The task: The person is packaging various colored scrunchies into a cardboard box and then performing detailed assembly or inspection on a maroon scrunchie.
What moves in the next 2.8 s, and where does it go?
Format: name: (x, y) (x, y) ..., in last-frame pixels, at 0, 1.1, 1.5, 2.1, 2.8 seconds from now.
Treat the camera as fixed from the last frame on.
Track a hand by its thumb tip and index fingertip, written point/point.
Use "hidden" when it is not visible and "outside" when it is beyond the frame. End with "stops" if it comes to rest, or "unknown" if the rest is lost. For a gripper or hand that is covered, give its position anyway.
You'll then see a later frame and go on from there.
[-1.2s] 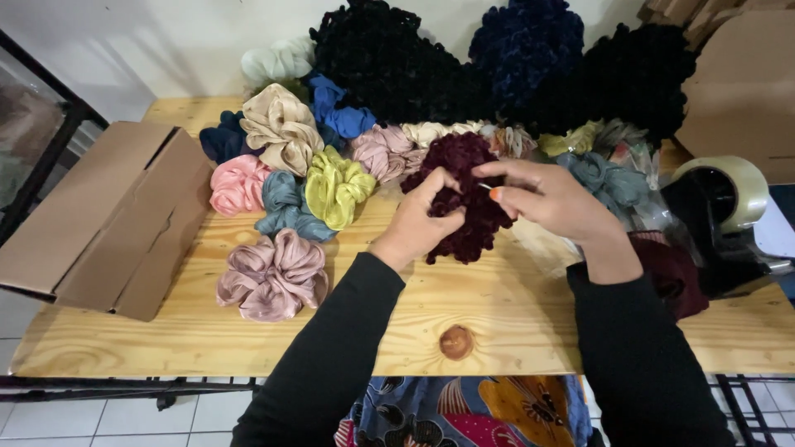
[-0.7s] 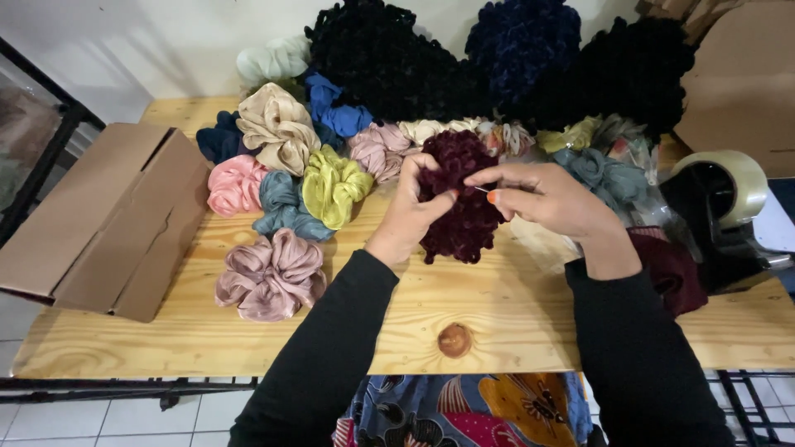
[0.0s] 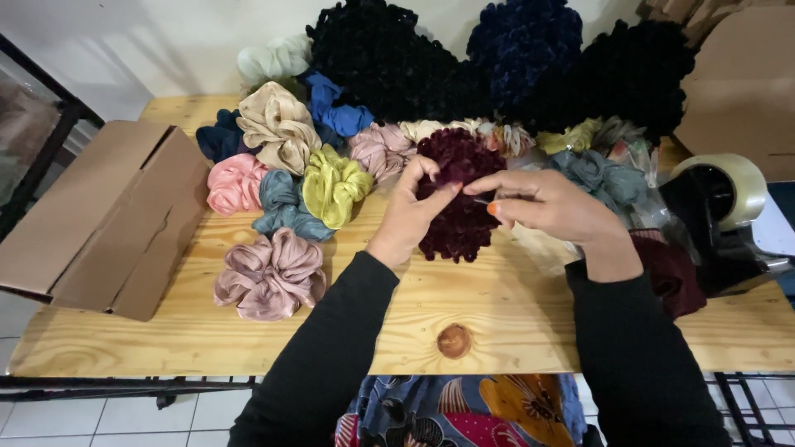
thin metal needle tool: (482, 201) (485, 190) (490, 181) (485, 185) hidden
left hand: (450, 187)/(436, 177) (466, 200)/(449, 181) (463, 203)/(450, 180) (468, 197)/(457, 199) (460, 198)/(446, 191)
right hand: (496, 202)/(472, 190) (497, 192)/(477, 181) (499, 185)/(479, 175) (493, 189)/(474, 180) (498, 180)/(478, 183)

